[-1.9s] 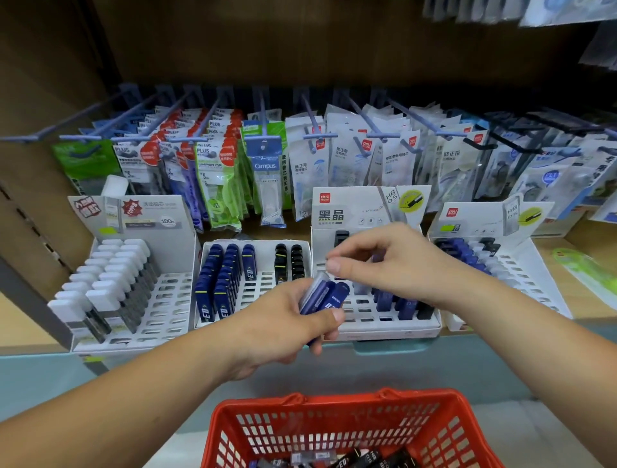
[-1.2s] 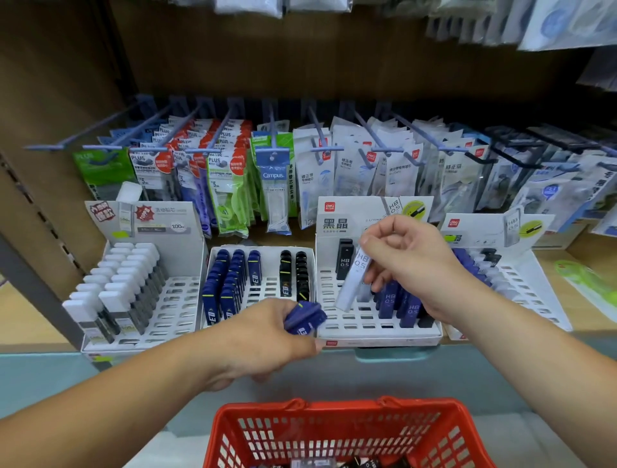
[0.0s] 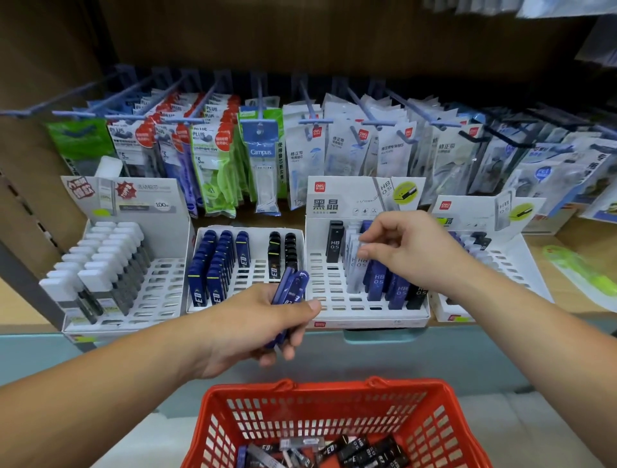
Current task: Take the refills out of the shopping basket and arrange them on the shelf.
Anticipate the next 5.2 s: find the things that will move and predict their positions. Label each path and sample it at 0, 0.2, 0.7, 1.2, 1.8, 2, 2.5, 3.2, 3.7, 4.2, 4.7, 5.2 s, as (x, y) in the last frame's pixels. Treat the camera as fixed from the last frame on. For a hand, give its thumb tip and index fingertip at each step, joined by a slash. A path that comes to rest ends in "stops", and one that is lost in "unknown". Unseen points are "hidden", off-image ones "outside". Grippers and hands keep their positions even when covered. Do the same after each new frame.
bunch of blue refill cases: (287, 299) (285, 297) (273, 284) (212, 286) (176, 267) (173, 264) (154, 254) (154, 264) (151, 267) (151, 267) (161, 267) (171, 276)
dark blue lead refill case: hidden hidden hidden hidden (221, 258) (210, 267) (206, 258) (241, 244) (237, 253) (237, 256) hidden hidden
dark blue lead refill case: hidden hidden hidden hidden hidden hidden (194, 248) (186, 261) (183, 260) (185, 258) (227, 241) (233, 261)
left hand: (324, 305)/(304, 334) (320, 304)/(301, 330) (310, 321)/(288, 308) (243, 298)/(242, 306) (200, 271)/(221, 278) (199, 266)/(218, 274) (182, 255)/(202, 265) (176, 275)/(187, 277) (173, 276)/(181, 273) (174, 274)/(182, 269) (187, 263)/(185, 277) (181, 273)/(193, 280)
right hand: (360, 251)/(367, 248) (356, 263)/(359, 258) (275, 282)/(272, 263) (214, 275)/(224, 273) (237, 256)/(228, 245) (227, 254)/(211, 239) (214, 235)/(228, 238) (246, 235)/(248, 225) (242, 240)/(240, 239) (236, 251)/(233, 242) (238, 229)/(232, 219) (240, 251)/(230, 245)

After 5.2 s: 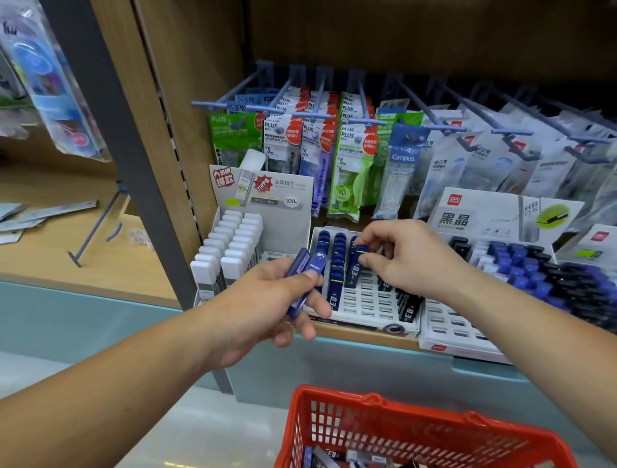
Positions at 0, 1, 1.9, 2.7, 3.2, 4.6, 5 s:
dark blue lead refill case: hidden (336, 262) (353, 268) (353, 272) hidden hidden hidden
purple lead refill case: hidden (296, 253) (312, 270) (326, 273) (427, 274) outside outside
left hand: (316, 274)/(323, 282) (318, 264)/(327, 268) (301, 285)/(314, 271) (317, 294)/(317, 275) (420, 271)/(409, 254) outside outside
right hand: (360, 257)/(356, 251) (365, 264)/(350, 235) (359, 255)/(350, 248) (355, 271)/(351, 261) (437, 291)/(436, 292) outside outside

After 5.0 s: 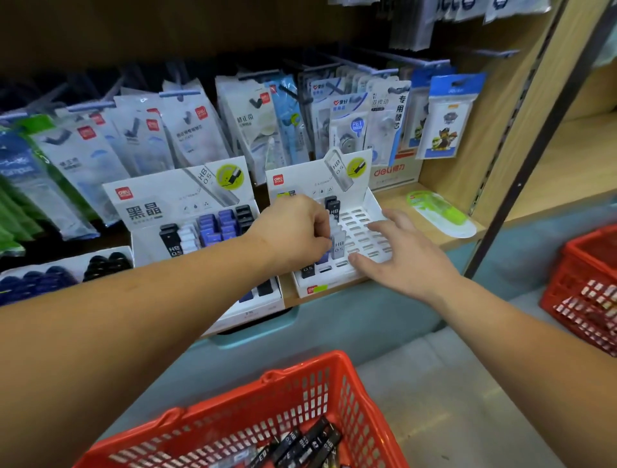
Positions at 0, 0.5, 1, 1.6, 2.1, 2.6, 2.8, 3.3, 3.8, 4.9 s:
left hand: (326, 240)/(324, 244) (238, 383)/(243, 373) outside outside outside outside outside outside outside outside
right hand: (350, 256)/(367, 225) (274, 364)/(312, 354) outside outside outside outside outside outside outside (297, 448)/(342, 466)

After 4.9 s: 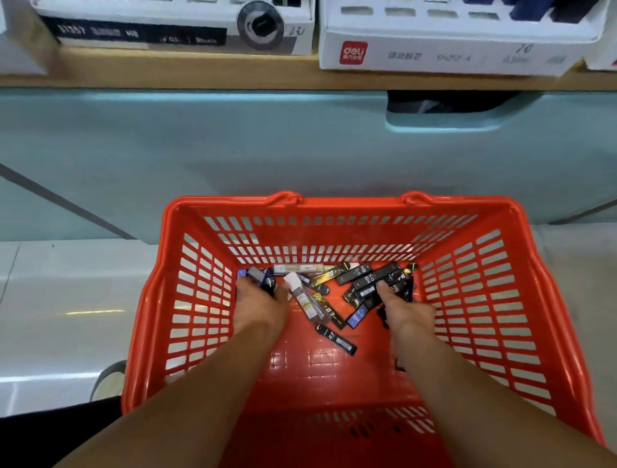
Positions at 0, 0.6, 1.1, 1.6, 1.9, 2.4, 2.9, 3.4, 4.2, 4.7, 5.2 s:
small bunch of mixed refill cases: (263, 283) (300, 299) (298, 312) (289, 310) (303, 312) (253, 233) hidden hidden hidden hidden hidden
bunch of purple and black refill cases: (398, 314) (394, 324) (395, 327) (394, 339) (395, 331) (491, 292) hidden hidden hidden outside hidden
white-capped clear refill case: (303, 297) hidden hidden hidden (312, 319) (271, 238) hidden hidden hidden hidden hidden
left hand: (280, 283)/(253, 282) (320, 301)/(292, 298) (308, 318)/(283, 306) (303, 314)/(290, 317) (326, 316)/(325, 307) (354, 273)/(321, 239) unknown
right hand: (380, 279)/(414, 307) (361, 292)/(385, 303) (373, 299)/(384, 306) (382, 308)/(378, 319) (371, 311)/(371, 320) (340, 185)/(390, 232) unknown

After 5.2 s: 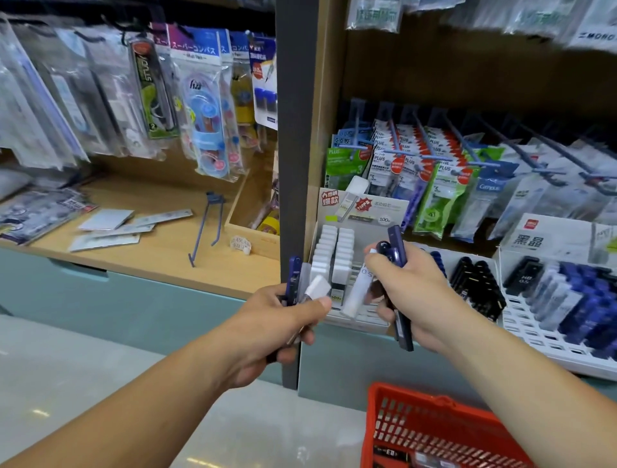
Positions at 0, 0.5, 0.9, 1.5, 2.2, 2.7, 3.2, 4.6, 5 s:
small bunch of mixed refill cases: (296, 294) (334, 285) (351, 285) (297, 284) (293, 293) (292, 295) (333, 292) (490, 326) (451, 307)
bunch of purple and black refill cases: (398, 285) (424, 303) (420, 306) (410, 276) (376, 264) (362, 275) (445, 311) outside (553, 324)
pale translucent lead refill case: (360, 288) (401, 310) (412, 322) (402, 313) hidden hidden (429, 311) (608, 365) (544, 346)
white-capped clear refill case: (309, 304) (346, 307) (368, 298) (357, 278) (346, 285) (338, 292) hidden hidden hidden
pale translucent lead refill case: hidden hidden hidden (306, 283) (303, 310) (310, 300) (349, 294) (533, 327) (525, 313)
black lead refill case: hidden hidden hidden hidden hidden hidden hidden (490, 341) (451, 316)
left hand: (330, 302)/(319, 306) (358, 290)/(358, 299) (376, 293)/(375, 291) (317, 299)/(313, 303) (310, 302)/(308, 303) (305, 301)/(315, 297) (352, 309)/(362, 300) (520, 318)/(519, 340) (476, 309)/(478, 318)
right hand: (368, 254)/(366, 257) (396, 272)/(388, 281) (372, 276)/(373, 284) (370, 262)/(376, 254) (350, 271)/(355, 264) (341, 277)/(341, 272) (406, 274)/(379, 278) (557, 296)/(560, 295) (509, 279)/(507, 287)

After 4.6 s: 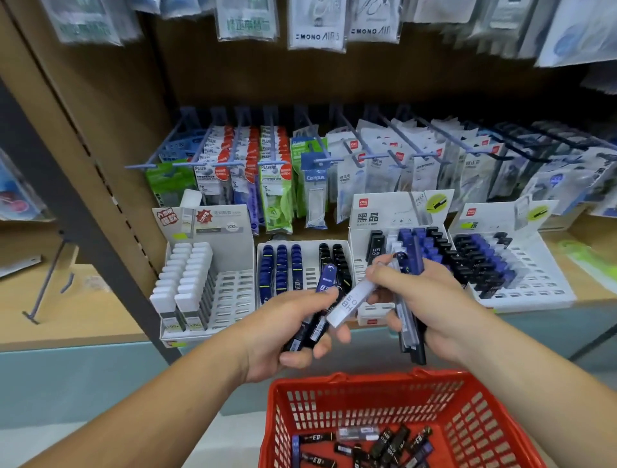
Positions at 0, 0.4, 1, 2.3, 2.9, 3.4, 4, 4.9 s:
small bunch of mixed refill cases: (317, 311) (293, 299) hidden hidden hidden hidden hidden hidden
bunch of purple and black refill cases: (412, 299) (373, 292) (376, 292) (356, 246) (341, 253) (347, 248) (354, 244) (347, 259)
pale translucent lead refill case: (406, 318) (368, 314) hidden hidden hidden hidden hidden hidden
pale translucent lead refill case: (353, 301) (353, 288) (362, 293) (349, 252) (336, 259) (341, 253) (346, 250) (336, 267)
black lead refill case: (321, 323) (294, 306) (317, 292) (327, 267) (320, 270) (321, 269) (315, 272) (315, 272)
left hand: (338, 296)/(344, 316) (311, 296)/(320, 303) (306, 290)/(311, 297) (288, 282)/(282, 288) (276, 287)/(278, 280) (283, 292)/(283, 285) (285, 292)/(286, 284) (289, 289)/(286, 279)
right hand: (365, 269)/(371, 266) (336, 261)/(338, 267) (331, 269)/(333, 276) (337, 257)/(339, 247) (326, 266)/(326, 258) (329, 257)/(332, 254) (329, 253)/(332, 248) (306, 251)/(310, 243)

